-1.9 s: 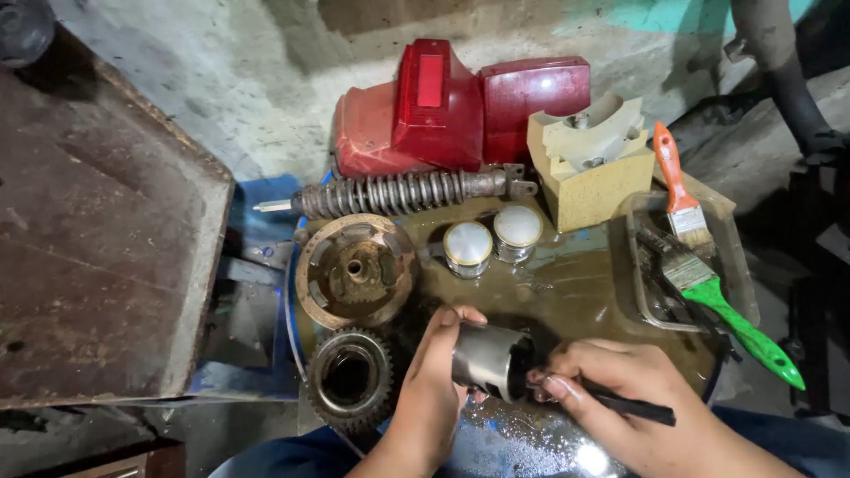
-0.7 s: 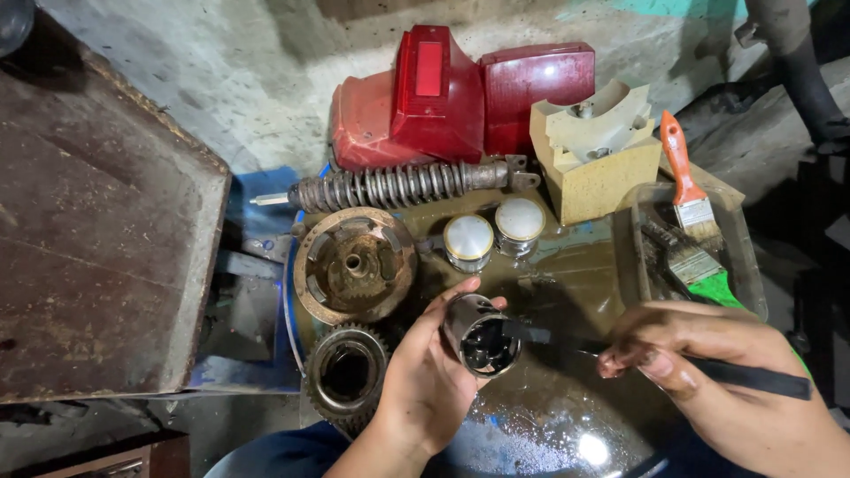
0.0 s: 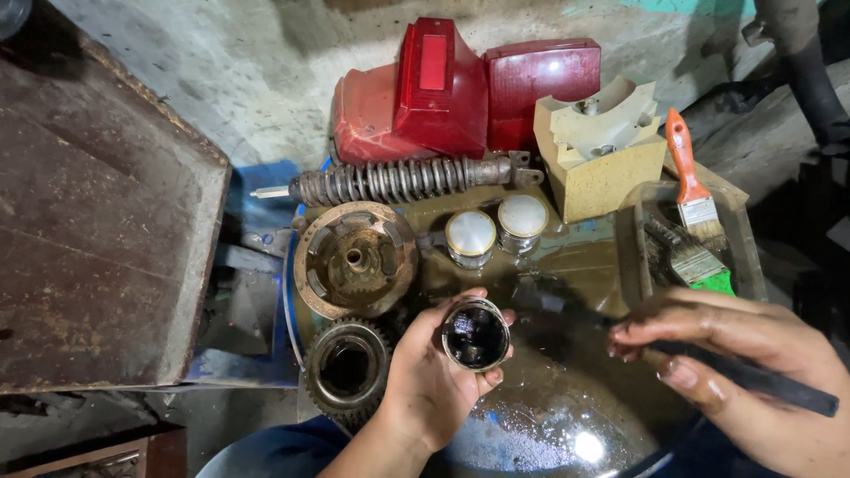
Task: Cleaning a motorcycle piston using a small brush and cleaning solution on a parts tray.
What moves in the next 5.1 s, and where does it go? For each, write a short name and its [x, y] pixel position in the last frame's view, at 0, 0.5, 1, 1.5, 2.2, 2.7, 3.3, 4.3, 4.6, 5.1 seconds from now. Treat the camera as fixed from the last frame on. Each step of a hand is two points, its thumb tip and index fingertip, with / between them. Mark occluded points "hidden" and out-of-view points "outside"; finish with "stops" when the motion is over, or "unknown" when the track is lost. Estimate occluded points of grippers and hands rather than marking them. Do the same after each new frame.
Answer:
dirty metal piston with slotted skirt: [475, 333] [471, 334] [481, 333] [481, 333] [476, 336] [479, 332] [489, 335] [468, 313] [485, 326] [499, 341]
small black cleaning brush: [691, 356] [645, 289] [752, 220] [787, 249] [731, 241] [682, 321] [621, 369] [600, 337] [568, 347] [582, 356]
left hand: [456, 304]/[480, 296] [451, 305]/[481, 297] [449, 300]/[476, 291] [454, 316]/[477, 295] [448, 338]/[475, 284] [466, 342]/[475, 283] [493, 356]/[486, 291] [497, 331]/[454, 282] [523, 352]/[478, 289] [532, 376]/[490, 295]
right hand: [664, 365]/[627, 337] [641, 309]/[620, 276] [799, 213]/[761, 213] [774, 215]/[757, 246] [763, 213]/[737, 233] [774, 316]/[720, 311] [626, 372]/[599, 367] [611, 362]/[589, 339] [569, 365]/[557, 353] [556, 366]/[540, 359]

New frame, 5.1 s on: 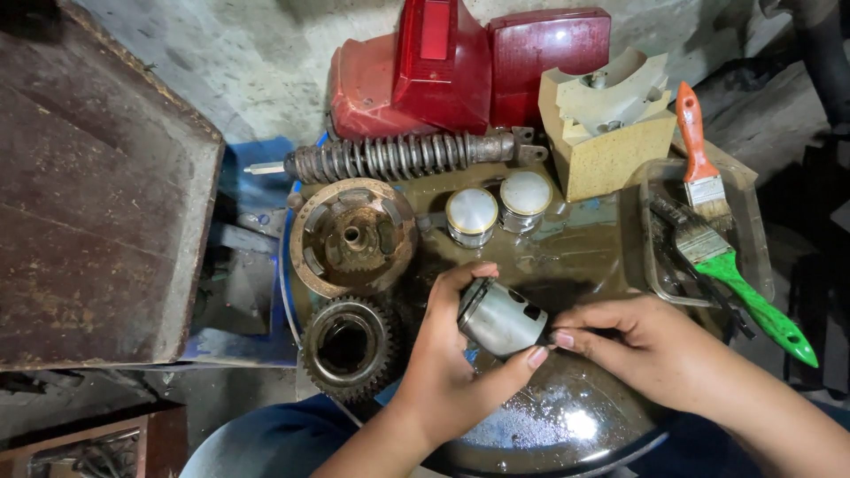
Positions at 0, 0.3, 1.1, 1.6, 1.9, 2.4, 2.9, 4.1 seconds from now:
dirty metal piston with slotted skirt: [502, 319] [495, 309] [506, 318] [492, 312] [485, 311] [479, 309] [487, 308] [480, 306]
small black cleaning brush: [584, 335] [571, 322] [578, 338] [574, 304] [567, 311] [562, 304] [569, 300] [561, 305]
left hand: [535, 353]/[493, 272] [530, 335]/[492, 271] [542, 348]/[494, 273] [530, 336]/[477, 271] [520, 323]/[480, 277] [508, 309]/[478, 284] [524, 324]/[482, 275] [521, 324]/[468, 267]
right hand: [558, 344]/[541, 338] [564, 343]/[555, 327] [558, 348]/[561, 362] [561, 324]/[563, 318] [552, 320]/[570, 328] [558, 306]/[574, 316] [562, 308]/[569, 308] [554, 298]/[570, 314]

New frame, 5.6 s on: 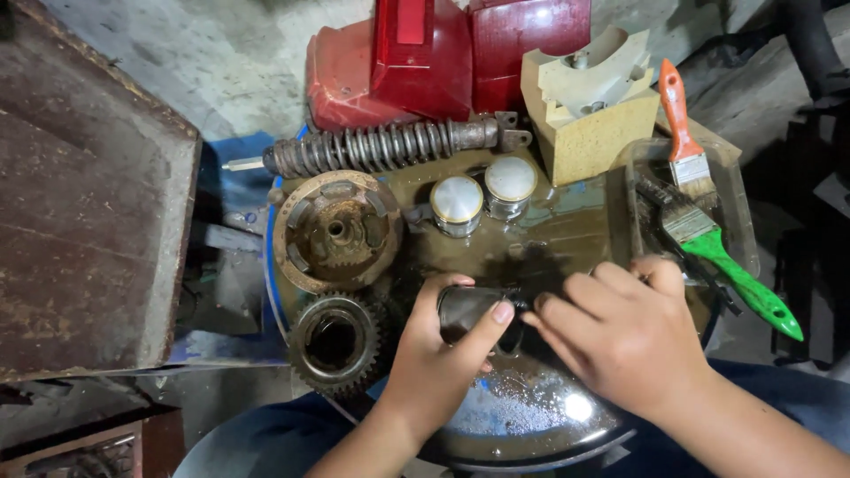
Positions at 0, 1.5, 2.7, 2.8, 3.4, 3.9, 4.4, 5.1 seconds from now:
dirty metal piston with slotted skirt: [475, 316] [494, 316] [482, 308] [484, 310] [491, 314] [485, 312] [478, 309] [486, 309]
small black cleaning brush: [534, 308] [566, 319] [565, 303] [569, 303] [564, 306] [557, 314] [555, 315] [562, 308]
left hand: [502, 308]/[476, 289] [532, 341]/[475, 275] [522, 327]/[466, 266] [525, 333]/[465, 270] [524, 335]/[473, 279] [517, 338]/[471, 276] [511, 330]/[467, 271] [519, 333]/[474, 275]
right hand: [529, 306]/[558, 316] [532, 314]/[563, 338] [538, 298]/[563, 317] [531, 295]/[563, 327] [531, 300]/[561, 323] [530, 307]/[557, 330] [526, 309]/[563, 328] [536, 303]/[569, 326]

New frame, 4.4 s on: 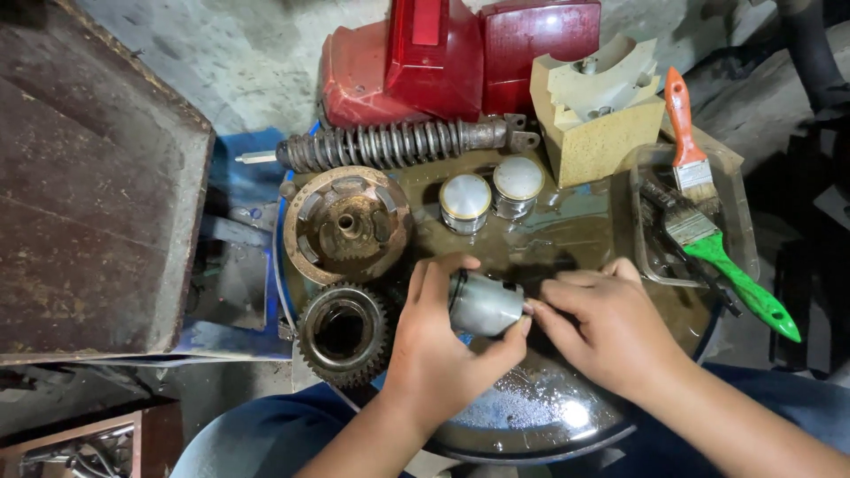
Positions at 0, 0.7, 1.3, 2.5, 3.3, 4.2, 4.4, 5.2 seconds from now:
dirty metal piston with slotted skirt: [486, 304] [494, 303] [488, 307] [463, 290] [468, 295] [471, 304] [477, 308] [495, 300]
small black cleaning brush: [560, 313] [565, 308] [554, 312] [728, 195] [724, 232] stops
small black cleaning brush: [696, 270] [696, 270] [696, 270] [696, 270] [698, 251] [725, 224] [745, 241] [630, 289]
left hand: [518, 325]/[477, 267] [526, 328]/[483, 271] [524, 330]/[475, 272] [458, 290]/[448, 256] [459, 289]/[457, 262] [445, 293]/[468, 261] [454, 282]/[474, 263] [495, 307]/[476, 277]
right hand: [532, 307]/[567, 326] [542, 301]/[573, 325] [541, 303]/[568, 327] [723, 195]/[741, 177] [700, 260]/[712, 261] [709, 217]/[696, 192] [730, 235]/[699, 234] [619, 282]/[592, 292]

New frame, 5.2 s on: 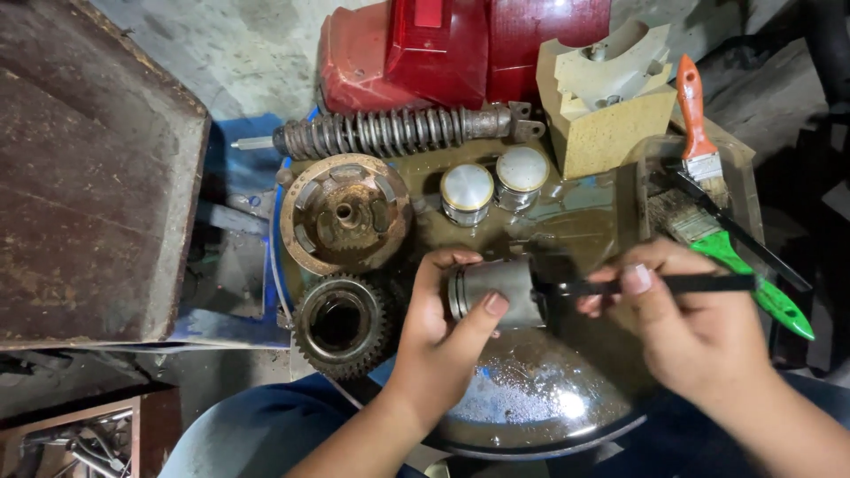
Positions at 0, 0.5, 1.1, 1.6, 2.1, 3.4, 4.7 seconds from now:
dirty metal piston with slotted skirt: [495, 293] [492, 314] [487, 310] [496, 315] [496, 305] [496, 306] [482, 299]
small black cleaning brush: [637, 285] [605, 310] [600, 304] [608, 304] [658, 273] [597, 293] [685, 266]
left hand: [496, 301]/[476, 269] [465, 294]/[476, 276] [455, 288]/[472, 276] [468, 292]/[479, 277] [461, 281]/[473, 269] [466, 271]/[482, 272] [433, 260]/[462, 272]
right hand: [625, 277]/[596, 286] [589, 302]/[562, 314] [584, 294]/[555, 306] [594, 291]/[566, 305] [650, 254]/[614, 275] [592, 278]/[565, 296] [699, 243]/[662, 268]

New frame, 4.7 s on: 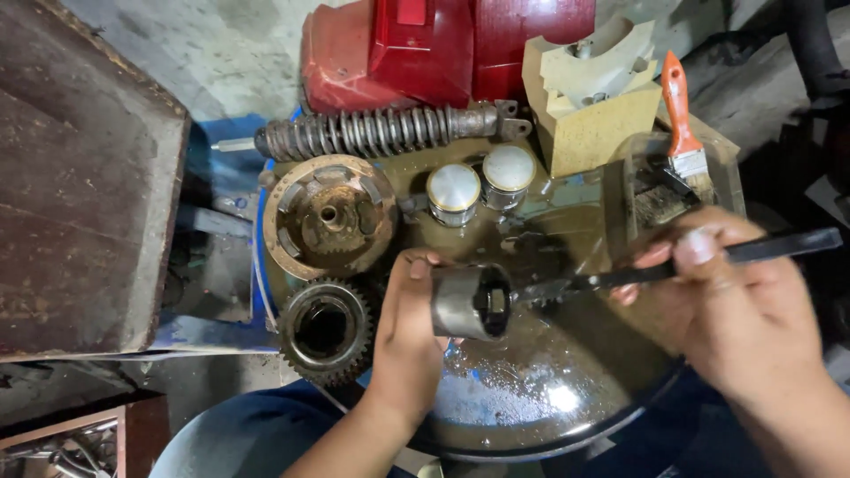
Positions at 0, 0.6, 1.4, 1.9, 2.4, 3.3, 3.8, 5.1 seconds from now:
dirty metal piston with slotted skirt: [469, 303] [464, 326] [459, 309] [457, 317] [450, 321] [463, 324] [455, 316] [459, 311]
small black cleaning brush: [671, 270] [682, 268] [661, 303] [657, 316] [575, 331] [568, 313] [587, 284] [558, 280]
left hand: [419, 264]/[449, 275] [428, 287]/[447, 281] [414, 301]/[437, 275] [438, 290]/[440, 283] [456, 290]/[450, 299] [475, 298]/[463, 303] [468, 298]/[460, 294] [473, 296]/[461, 295]
right hand: [684, 245]/[648, 269] [725, 241]/[708, 256] [680, 276]/[644, 292] [658, 302]/[625, 308] [567, 319]/[532, 327] [568, 296]/[532, 313] [597, 260]/[576, 279] [575, 263]/[554, 276]

